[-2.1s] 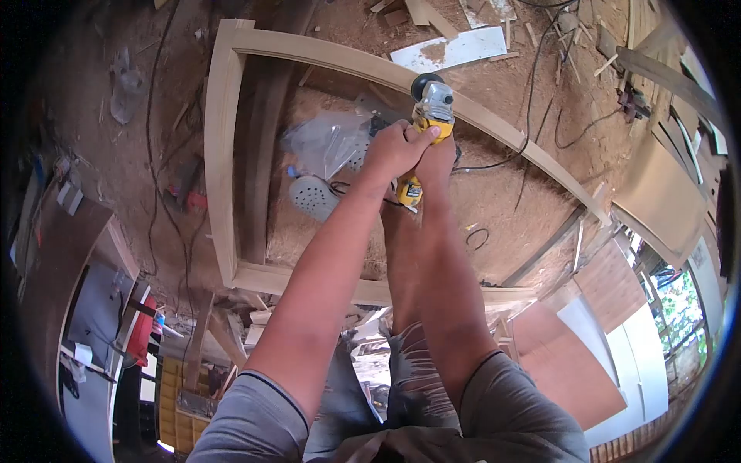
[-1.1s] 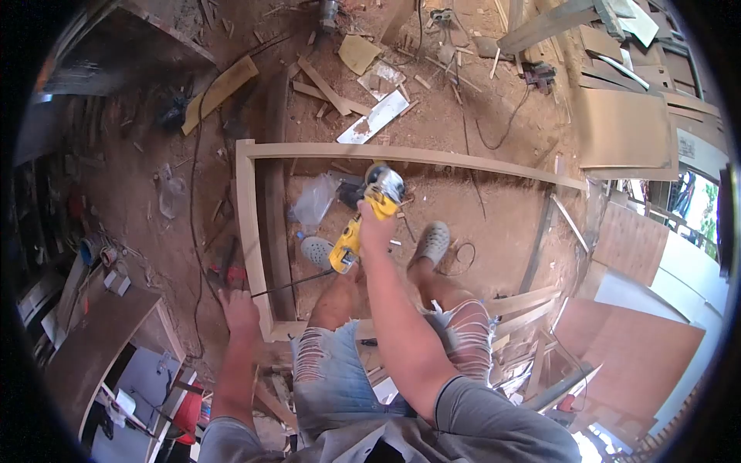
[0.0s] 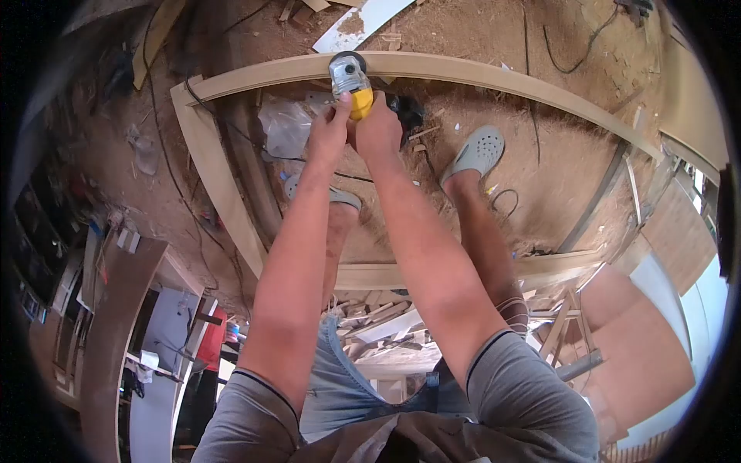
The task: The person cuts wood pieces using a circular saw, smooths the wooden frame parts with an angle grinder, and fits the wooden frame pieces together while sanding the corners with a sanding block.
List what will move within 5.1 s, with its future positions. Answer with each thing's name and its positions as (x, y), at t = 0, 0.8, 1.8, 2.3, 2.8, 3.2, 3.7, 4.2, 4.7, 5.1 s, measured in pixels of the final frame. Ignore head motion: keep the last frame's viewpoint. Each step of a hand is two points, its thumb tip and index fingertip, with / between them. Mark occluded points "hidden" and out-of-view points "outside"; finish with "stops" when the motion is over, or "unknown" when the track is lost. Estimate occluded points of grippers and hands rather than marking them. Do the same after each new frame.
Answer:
yellow angle grinder: (355, 95) (428, 95) (519, 111) (553, 119) (578, 130) (591, 136) (603, 138) (616, 142) (631, 152) (638, 156)
left hand: (343, 95)/(352, 117) (427, 95)/(410, 111) (525, 111)/(496, 116) (561, 119)/(533, 121) (587, 131)/(561, 130) (600, 137)/(576, 133) (612, 140)/(590, 134) (621, 145)/(604, 144) (636, 155)/(621, 153) (642, 156)/(627, 151)
right hand: (345, 115)/(373, 105) (409, 109)/(436, 106) (509, 115)/(518, 121) (547, 122)/(552, 127) (575, 130)/(574, 136) (589, 136)/(587, 143) (602, 139)/(598, 145) (617, 147)/(613, 150) (632, 155)/(626, 159) (642, 160)/(636, 163)

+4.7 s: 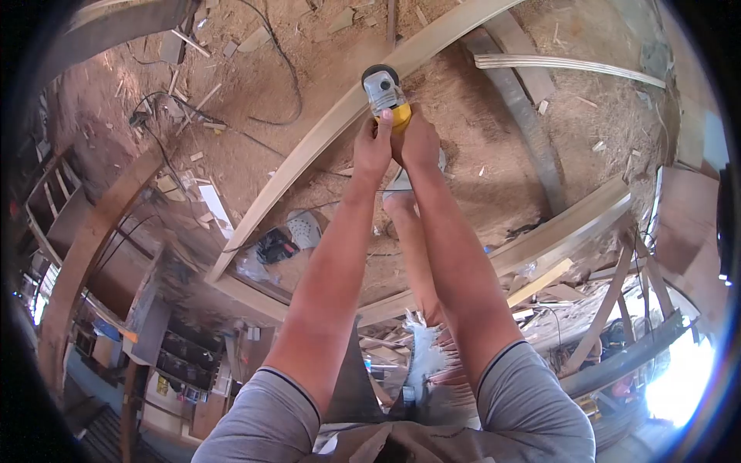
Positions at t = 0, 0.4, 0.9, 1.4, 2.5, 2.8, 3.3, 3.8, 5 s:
yellow angle grinder: (391, 108) (437, 72) (479, 42) (515, 23) outside outside (554, 27) (654, 114) (288, 415)
left hand: (386, 111)/(389, 124) (430, 71)/(425, 84) (482, 40)/(464, 61) (519, 15)/(496, 30) outside outside (574, 65)/(537, 42) (627, 225)/(636, 144) (310, 438)/(287, 418)
right hand: (383, 119)/(408, 115) (430, 82)/(452, 82) (472, 50)/(489, 54) (510, 24)/(521, 34) outside/(577, 4) outside/(582, 5) (552, 37)/(557, 36) (654, 82)/(641, 78) (271, 395)/(276, 381)

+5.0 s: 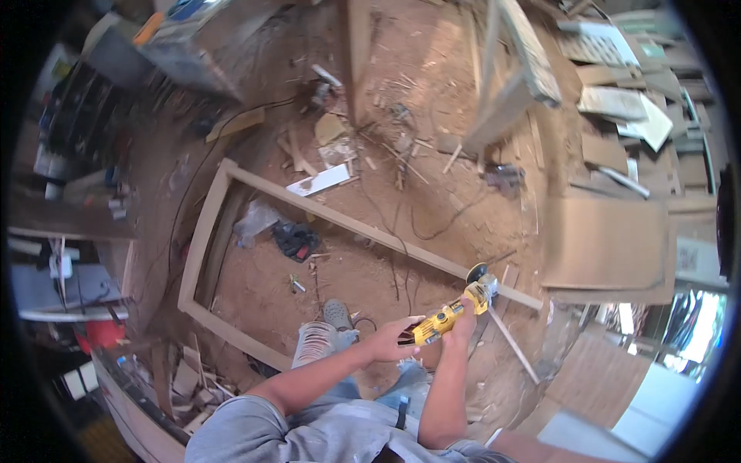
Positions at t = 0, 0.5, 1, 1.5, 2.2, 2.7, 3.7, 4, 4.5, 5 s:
yellow angle grinder: (449, 315) (379, 271) (437, 245) (440, 242) (390, 243) (369, 206) hidden hidden (283, 208) (283, 208)
pair of short wood strips: (296, 153) (296, 153) (296, 153) (296, 153) (296, 153) (296, 153) (291, 147) (289, 141) (206, 213) (209, 228)
left hand: (421, 344)/(424, 320) (335, 334)/(347, 309) (377, 308)/(376, 291) (398, 292)/(394, 280) (290, 289)/(290, 293) (257, 250)/(257, 251) (258, 201)/(256, 201) (240, 214)/(236, 213) (204, 208)/(207, 207) (205, 228)/(210, 227)
right hand: (462, 299)/(462, 298) (348, 279)/(331, 255) (436, 257)/(441, 228) (439, 249)/(449, 228) (365, 252)/(379, 232) (350, 212)/(357, 198) (289, 164)/(298, 156) (290, 155)/(295, 154) (220, 216)/(218, 214) (232, 223)/(226, 217)

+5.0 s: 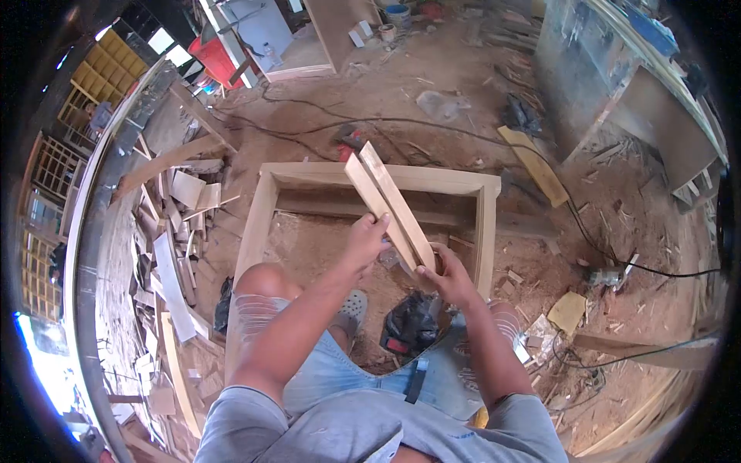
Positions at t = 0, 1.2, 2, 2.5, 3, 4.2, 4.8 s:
pair of short wood strips: (390, 211) hidden (407, 208) (364, 167) (375, 197) (464, 198) (496, 241)
left hand: (390, 215)/(393, 219) (434, 279)/(435, 250) (399, 214)/(397, 179) (350, 224)/(340, 214) (343, 252)/(340, 243) (433, 229)/(427, 218) (456, 264)/(458, 251)
right hand: (417, 271)/(423, 248) (418, 286)/(429, 278) (427, 256)/(426, 238) (367, 261)/(364, 242) (351, 280)/(345, 268) (475, 353)/(479, 349) (432, 398)/(442, 400)

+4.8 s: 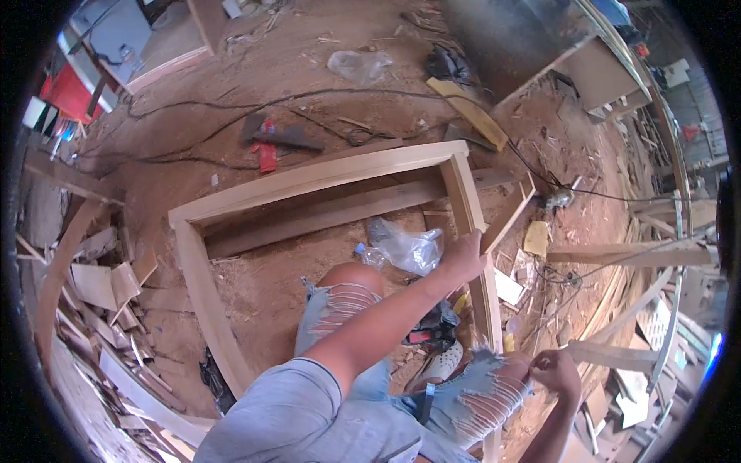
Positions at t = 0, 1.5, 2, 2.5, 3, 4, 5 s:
pair of short wood strips: (505, 218) (411, 271) stops
long thin wood strip: hidden hidden (351, 110) (446, 195) (449, 213) (368, 208) (403, 202)
left hand: (485, 255)/(476, 239) (336, 150)/(328, 152) (349, 122)/(339, 112) (456, 201)/(450, 181) (448, 223)/(446, 203) (418, 206)/(419, 183) (426, 209)/(431, 182)
right hand: (531, 373)/(535, 369) (465, 224)/(483, 206) (477, 224)/(485, 210) (463, 252)/(486, 237) (462, 276)/(491, 258) (625, 408)/(620, 394) (456, 338)/(464, 330)

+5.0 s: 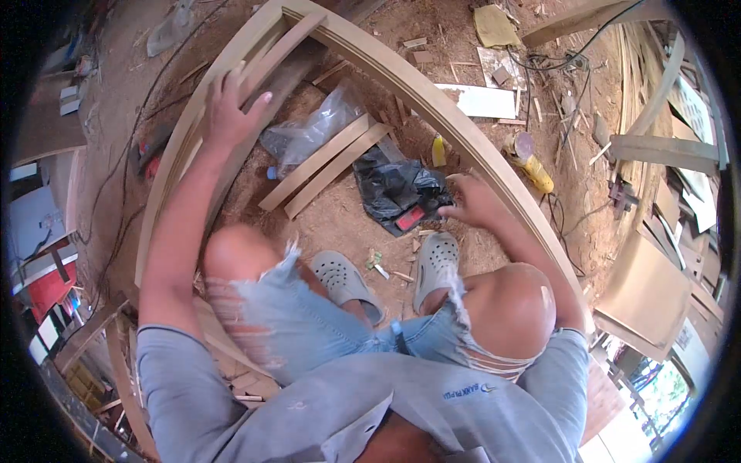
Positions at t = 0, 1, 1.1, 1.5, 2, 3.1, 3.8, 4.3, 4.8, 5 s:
pair of short wood strips: (325, 166) (325, 166) (325, 166) (325, 166) (348, 168) (305, 208) stops
long thin wood strip: (226, 112) (209, 134) stops
black plastic bag: (398, 189) (415, 191) (411, 188) (403, 203) (413, 209) (411, 203) (396, 192) (448, 175) (440, 202) (431, 188)
steel try square with red handle: (409, 218) (409, 218) (411, 215) (422, 203) (435, 188) (393, 186) (379, 170) (395, 140) (371, 148) (314, 130)
left hand: (266, 90)/(244, 62) (408, 209)/(410, 180) (436, 207)/(441, 184) (395, 231)/(383, 228) (351, 170)/(345, 153) (392, 197)/(388, 192) (376, 192)/(385, 181) (369, 233)/(363, 205) (369, 150)/(374, 155) (288, 102)/(298, 111)
right hand: (445, 204)/(452, 189) (466, 212)/(458, 203) (458, 213)/(451, 204) (452, 259)/(445, 263) (452, 253)/(443, 246) (427, 223)/(425, 213) (414, 216)/(418, 205) (470, 176)/(470, 171) (438, 183)/(435, 171) (459, 183)/(452, 162)

